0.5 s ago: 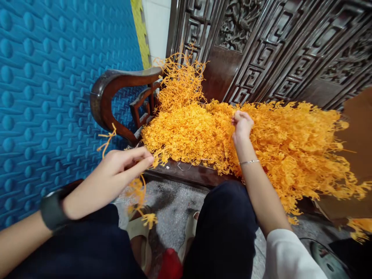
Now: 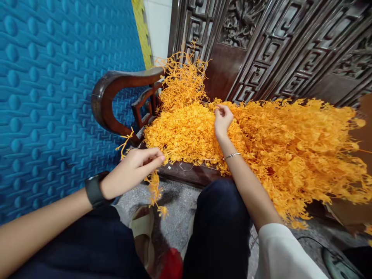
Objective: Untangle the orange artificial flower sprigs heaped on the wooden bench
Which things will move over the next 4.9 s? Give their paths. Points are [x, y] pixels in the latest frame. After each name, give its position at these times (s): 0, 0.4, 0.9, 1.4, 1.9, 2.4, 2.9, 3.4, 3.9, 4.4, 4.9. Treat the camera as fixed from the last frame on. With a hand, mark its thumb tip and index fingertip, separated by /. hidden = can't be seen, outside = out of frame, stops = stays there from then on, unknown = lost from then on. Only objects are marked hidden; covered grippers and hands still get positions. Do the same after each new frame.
orange artificial flower sprig: [150, 178] [163, 166] [160, 165] [154, 170] [138, 173] [152, 167] [152, 166] [147, 171] [128, 173] [151, 167] [148, 153]
left hand: [166, 159]/[161, 168] [174, 142]/[170, 150] [172, 139]/[167, 148] [175, 153]/[172, 161] [156, 151]/[152, 159] [167, 139]/[164, 146] [166, 139]/[166, 146] [167, 150]/[165, 158] [147, 148]/[145, 155] [156, 141]/[163, 138] [161, 132]/[162, 119]
right hand: [214, 109]/[213, 106] [206, 111]/[201, 112] [181, 137]/[182, 140] [191, 141]/[196, 146] [221, 116]/[220, 117] [184, 118]/[180, 127] [171, 140]/[178, 141] [187, 141]/[186, 145] [207, 129]/[209, 134] [203, 106]/[202, 107] [169, 150]/[163, 144]

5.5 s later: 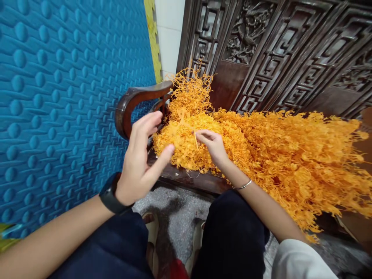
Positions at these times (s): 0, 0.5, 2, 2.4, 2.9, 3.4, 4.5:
orange artificial flower sprig: [173, 143] [171, 154] [166, 171] [166, 167] [167, 169] [169, 169] [168, 173]
left hand: [175, 150]/[171, 124] [146, 123]/[181, 140] [186, 161]/[183, 167] [185, 162]/[183, 156] [189, 164]/[183, 165] [187, 167]/[181, 167] [178, 153]/[176, 163]
right hand: [195, 136]/[194, 136] [194, 153]/[186, 153] [209, 137]/[212, 138] [212, 123]/[212, 119] [202, 131]/[204, 117] [179, 154]/[179, 149] [215, 123]/[219, 122]

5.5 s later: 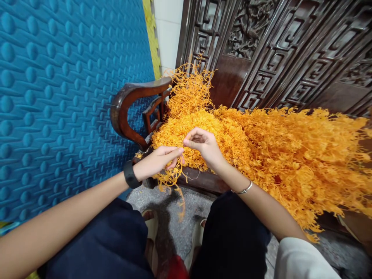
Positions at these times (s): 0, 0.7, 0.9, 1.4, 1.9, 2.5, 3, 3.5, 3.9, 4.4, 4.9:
orange artificial flower sprig: [169, 174] [170, 179] [173, 178] [177, 174] [170, 190] [172, 186] [164, 182] [160, 179] [146, 169] [153, 166] [159, 178]
left hand: [185, 151]/[183, 167] [182, 177]/[183, 169] [183, 172]/[184, 167] [184, 172]/[181, 146] [187, 175]/[178, 145] [188, 161]/[181, 164] [186, 153]/[180, 161] [187, 166]/[183, 172] [180, 162]/[175, 168] [181, 160]/[177, 164] [181, 164]/[175, 173]
right hand: [182, 141]/[188, 140] [204, 125]/[207, 120] [189, 143]/[189, 143] [183, 158]/[182, 157] [174, 168]/[175, 164] [183, 150]/[190, 145] [195, 130]/[205, 130] [211, 119]/[210, 115] [208, 119]/[205, 121] [176, 150]/[177, 150] [227, 105]/[224, 109]

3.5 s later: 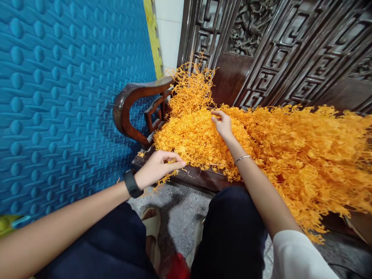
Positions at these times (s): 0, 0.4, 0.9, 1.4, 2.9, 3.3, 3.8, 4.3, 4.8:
orange artificial flower sprig: [161, 177] [147, 167] [155, 164] [159, 175] [168, 164] [170, 169] [145, 170] [160, 159] [161, 159]
left hand: [187, 164]/[183, 170] [181, 160]/[175, 166] [182, 158]/[178, 162] [181, 162]/[176, 171] [171, 148]/[178, 141] [178, 155]/[184, 145] [167, 151]/[164, 157] [166, 145]/[167, 140] [171, 140]/[173, 137]
right hand: [212, 117]/[212, 114] [210, 118]/[206, 119] [177, 149]/[178, 148] [229, 104]/[225, 108] [177, 152]/[174, 148] [181, 149]/[179, 143] [214, 129]/[219, 120] [213, 115]/[214, 115] [173, 158]/[172, 153]

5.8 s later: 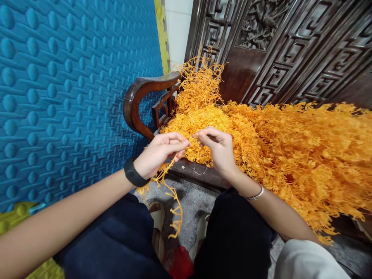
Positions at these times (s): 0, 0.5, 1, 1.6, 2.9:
orange artificial flower sprig: [163, 174] [166, 174] [167, 167] [166, 167] [168, 157]
left hand: [193, 143]/[188, 147] [195, 138]/[189, 140] [181, 136]/[176, 138] [182, 137]/[169, 136] [191, 146]/[185, 155]
right hand: [197, 133]/[194, 140] [201, 127]/[200, 135] [225, 111]/[226, 112] [176, 164]/[170, 160] [193, 134]/[198, 139]

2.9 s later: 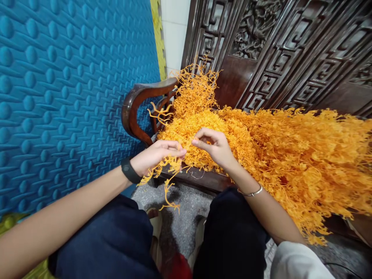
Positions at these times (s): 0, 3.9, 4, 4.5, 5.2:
orange artificial flower sprig: [167, 163] hidden hidden [174, 160] [180, 165]
left hand: [189, 152]/[184, 161] [188, 200]/[183, 174] [197, 198]/[193, 169] [190, 141]/[193, 146] [191, 147]/[191, 145]

